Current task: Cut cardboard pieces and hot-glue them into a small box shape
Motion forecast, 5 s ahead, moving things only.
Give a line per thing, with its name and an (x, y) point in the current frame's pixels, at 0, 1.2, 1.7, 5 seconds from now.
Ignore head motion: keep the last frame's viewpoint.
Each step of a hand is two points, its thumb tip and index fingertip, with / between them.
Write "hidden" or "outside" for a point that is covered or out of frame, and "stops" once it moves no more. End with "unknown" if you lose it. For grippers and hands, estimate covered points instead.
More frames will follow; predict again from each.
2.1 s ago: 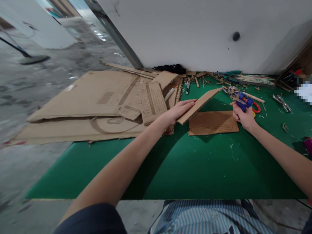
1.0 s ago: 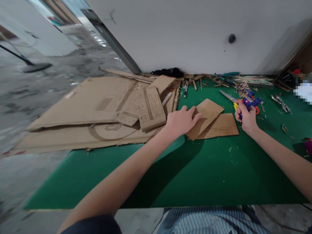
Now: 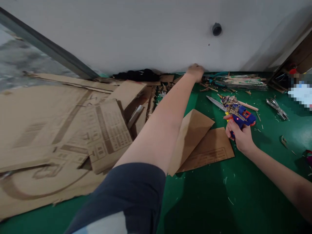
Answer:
blue hot glue gun: (239, 114) (235, 116) (237, 115) (233, 127)
plain tapered cardboard piece: (189, 138) (189, 138) (189, 138) (182, 130)
translucent glue stick: hidden (192, 66) (183, 83) (169, 94)
translucent glue stick: hidden (192, 67) (184, 85) (172, 95)
left hand: (199, 79)/(203, 75) (194, 68)/(198, 61) (184, 85)/(184, 83) (182, 117)/(184, 128)
right hand: (229, 119)/(225, 120) (225, 120)/(222, 121) (226, 121)/(224, 122) (220, 136)/(227, 136)

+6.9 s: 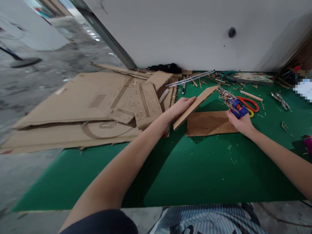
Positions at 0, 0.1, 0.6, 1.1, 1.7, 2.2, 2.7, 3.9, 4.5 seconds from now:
blue hot glue gun: (235, 105) (235, 106) (230, 111) (224, 114) (229, 111) (224, 113) (226, 114) (218, 122) (222, 114)
right hand: (225, 111)/(230, 114) (224, 113)/(231, 117) (222, 119)/(229, 122) (219, 122)/(226, 123) (221, 118)/(227, 119) (219, 121)/(227, 122) (219, 121)/(226, 122) (216, 130)/(222, 128) (217, 123)/(224, 123)

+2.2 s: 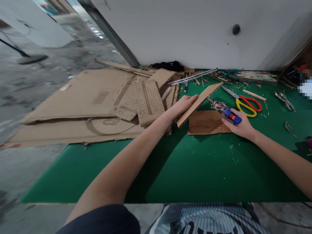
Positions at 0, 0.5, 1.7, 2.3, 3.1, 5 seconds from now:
blue hot glue gun: (227, 112) (229, 113) (220, 121) (224, 113) (217, 124) (239, 105)
plain tapered cardboard piece: (199, 103) (199, 104) (199, 104) (199, 103) (199, 103) (191, 87)
left hand: (199, 95)/(199, 106) (200, 95)/(199, 105) (199, 95)/(199, 107) (199, 94)/(199, 105) (198, 94)/(199, 106) (188, 87)/(196, 94)
right hand: (221, 120)/(229, 121) (222, 120)/(228, 121) (218, 129)/(224, 127) (219, 122)/(226, 122) (216, 133)/(220, 129) (226, 111)/(227, 109)

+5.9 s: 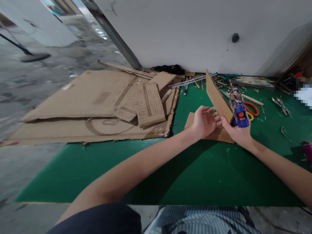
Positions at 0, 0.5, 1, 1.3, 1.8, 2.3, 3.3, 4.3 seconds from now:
blue hot glue gun: (239, 109) (233, 107) (231, 108) (230, 108) (231, 109) (231, 109) (233, 107) (229, 104)
translucent glue stick: (193, 80) (193, 80) (181, 67) (164, 50) (174, 61) (187, 98) (223, 168) (222, 168)
left hand: (211, 108)/(217, 108) (183, 90)/(182, 85) unknown

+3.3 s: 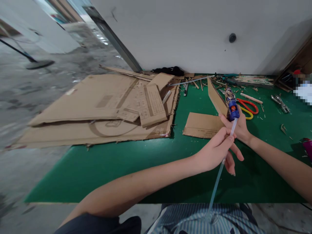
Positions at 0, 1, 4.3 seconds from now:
left hand: (237, 134)/(234, 139) (228, 122)/(228, 127) unknown

